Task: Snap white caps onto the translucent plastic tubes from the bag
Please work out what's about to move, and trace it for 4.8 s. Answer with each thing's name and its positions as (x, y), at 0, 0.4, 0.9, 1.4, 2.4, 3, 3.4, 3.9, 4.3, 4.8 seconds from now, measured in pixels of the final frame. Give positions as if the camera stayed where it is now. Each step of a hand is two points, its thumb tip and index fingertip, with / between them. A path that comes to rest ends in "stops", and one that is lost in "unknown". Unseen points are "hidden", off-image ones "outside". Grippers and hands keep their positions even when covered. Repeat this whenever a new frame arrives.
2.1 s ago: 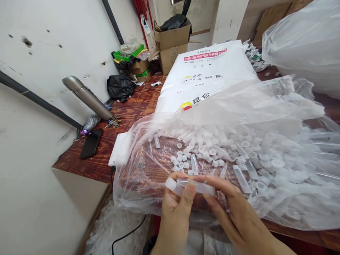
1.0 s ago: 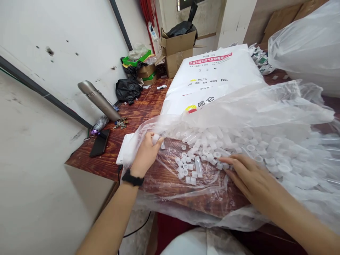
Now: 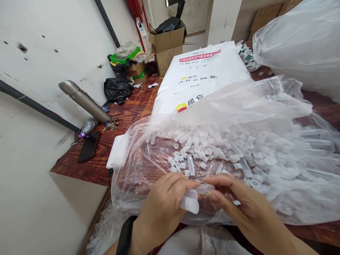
bunch of capped translucent tubes: (189, 204) (188, 206) (188, 205) (185, 202) (161, 157) (184, 201) (190, 211) (193, 213) (189, 206) (173, 180)
translucent plastic tube: (154, 137) (154, 137) (154, 137) (154, 137) (167, 153) (189, 184) (193, 190) (193, 187) (191, 184) hidden
left hand: (195, 193)/(197, 185) (196, 196)/(198, 189) (202, 201)/(201, 194) (195, 195)/(197, 195) (166, 156)/(163, 154) (189, 192)/(191, 187) (189, 196)/(194, 190) (193, 196)/(196, 191) (185, 190)/(191, 185) (154, 135)/(151, 132)
right hand: (211, 191)/(202, 184) (212, 197)/(200, 192) (212, 198)/(199, 180) (209, 201)/(197, 186) (205, 171)/(199, 166) (204, 190)/(191, 184) (207, 191)/(194, 180) (208, 192)/(194, 177) (200, 180)/(189, 176) (206, 169)/(189, 162)

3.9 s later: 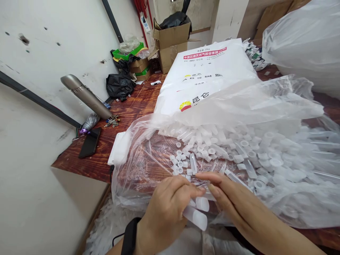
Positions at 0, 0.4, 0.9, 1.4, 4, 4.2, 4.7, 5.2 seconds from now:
bunch of capped translucent tubes: (197, 213) (193, 206) (176, 178) (163, 157) hidden hidden hidden hidden
left hand: (197, 196)/(200, 190) (189, 189)/(195, 185) (157, 133)/(153, 130) (182, 161)/(179, 163) (64, 220)/(54, 222) (99, 183)/(97, 176) (185, 133)/(187, 131) (183, 134)/(183, 135)
right hand: (212, 192)/(198, 176) (205, 180)/(193, 175) (209, 168)/(192, 162) (208, 168)/(200, 156) (215, 193)/(199, 184) (203, 187)/(194, 175) (206, 172)/(199, 167) (197, 174)/(184, 169)

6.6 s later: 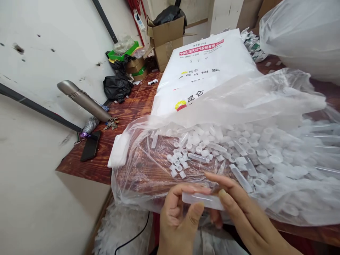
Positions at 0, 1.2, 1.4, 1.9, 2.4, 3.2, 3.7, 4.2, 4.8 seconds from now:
translucent plastic tube: (203, 200) (170, 170) (167, 167) (174, 195) (180, 205) hidden hidden hidden hidden
translucent plastic tube: (155, 140) (153, 142) (173, 163) (181, 194) (190, 205) hidden hidden hidden hidden
bunch of capped translucent tubes: hidden hidden hidden hidden hidden (178, 140) (172, 150) (173, 188) (182, 201)
translucent plastic tube: hidden hidden (182, 141) (182, 141) (182, 141) (181, 145) (180, 148) (191, 182) (197, 193)
left hand: (198, 198)/(193, 192) (159, 145)/(158, 144) (175, 165)/(177, 160) (187, 197)/(190, 192) (194, 205)/(195, 199) (186, 140)/(180, 137) (184, 148)/(183, 149) (192, 181)/(189, 179) (202, 192)/(196, 189)
right hand: (221, 203)/(209, 178) (198, 172)/(185, 167) (202, 165)/(192, 159) (200, 198)/(188, 194) (203, 207)/(187, 194) (215, 160)/(198, 153) (210, 163)/(203, 156) (212, 189)/(200, 182) (216, 192)/(201, 179)

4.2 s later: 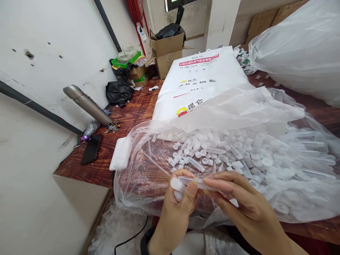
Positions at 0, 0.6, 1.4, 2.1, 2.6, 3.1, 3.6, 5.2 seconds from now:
bunch of capped translucent tubes: (177, 188) (186, 200) (183, 133) (175, 154) (174, 175) (180, 185) (178, 179) (202, 210)
translucent plastic tube: (193, 182) (200, 192) hidden hidden hidden hidden hidden hidden
translucent plastic tube: hidden hidden hidden (186, 159) (193, 174) (202, 185) (199, 181) hidden
translucent plastic tube: (195, 164) (195, 164) (195, 164) (195, 164) (195, 164) (195, 164) (195, 164) (216, 195)
left hand: (195, 180)/(191, 180) (204, 190)/(198, 189) (187, 134)/(186, 133) (193, 152)/(191, 151) (196, 170)/(189, 169) (202, 180)/(194, 177) (198, 174)/(193, 173) (203, 196)/(207, 191)
right hand: (213, 188)/(203, 181) (216, 191)/(202, 179) (209, 168)/(197, 161) (210, 172)/(202, 160) (212, 184)/(203, 174) (217, 186)/(208, 169) (213, 187)/(204, 169) (225, 191)/(215, 183)

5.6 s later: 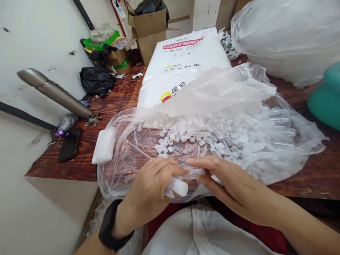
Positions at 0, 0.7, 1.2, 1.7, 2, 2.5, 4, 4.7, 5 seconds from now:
bunch of capped translucent tubes: (177, 187) (69, 220) hidden hidden hidden hidden hidden hidden hidden
translucent plastic tube: hidden hidden hidden (145, 132) (165, 159) (173, 168) hidden hidden (152, 148)
small white cap: hidden hidden hidden (184, 153) (178, 161) (187, 170) hidden hidden hidden
left hand: (187, 182)/(186, 175) (79, 210)/(67, 207) (136, 137)/(139, 133) (149, 134)/(148, 130) (160, 154)/(160, 154) (172, 165)/(169, 163) (167, 111)/(164, 107) (152, 142)/(158, 137) (152, 147)/(155, 146)
right hand: (201, 175)/(185, 161) (189, 159)/(178, 158) (176, 163)/(165, 164) (183, 157)/(177, 152) (178, 165)/(173, 157) (188, 165)/(174, 159) (185, 152)/(177, 148) (185, 158)/(177, 159) (191, 156)/(181, 156)

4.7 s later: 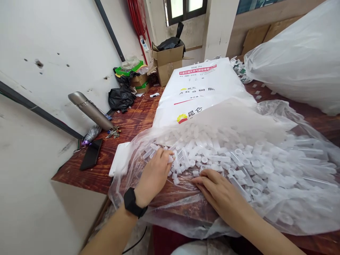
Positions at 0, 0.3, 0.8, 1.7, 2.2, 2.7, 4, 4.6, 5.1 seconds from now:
translucent plastic tube: hidden (167, 167) (174, 161) (188, 209) (192, 216) (195, 217) (175, 206) (181, 224) (182, 232)
translucent plastic tube: hidden hidden hidden (203, 202) (205, 208) (200, 207) (182, 199) (189, 219) (190, 224)
translucent plastic tube: hidden hidden hidden hidden hidden hidden (193, 197) (197, 211) (199, 215)
left hand: (168, 160)/(174, 156) (167, 166)/(170, 165) (179, 161)/(179, 160) (203, 206)/(202, 199) (205, 213)/(204, 207) (193, 210)/(200, 207) (192, 204)/(191, 203) (190, 215)/(195, 207) (190, 216)/(194, 207)
right hand: (202, 183)/(193, 182) (209, 182)/(198, 180) (213, 184)/(201, 176) (216, 208)/(200, 194) (214, 212)/(198, 195) (207, 209)/(193, 196) (204, 200)/(191, 190) (212, 218)/(196, 213) (211, 219)/(194, 213)

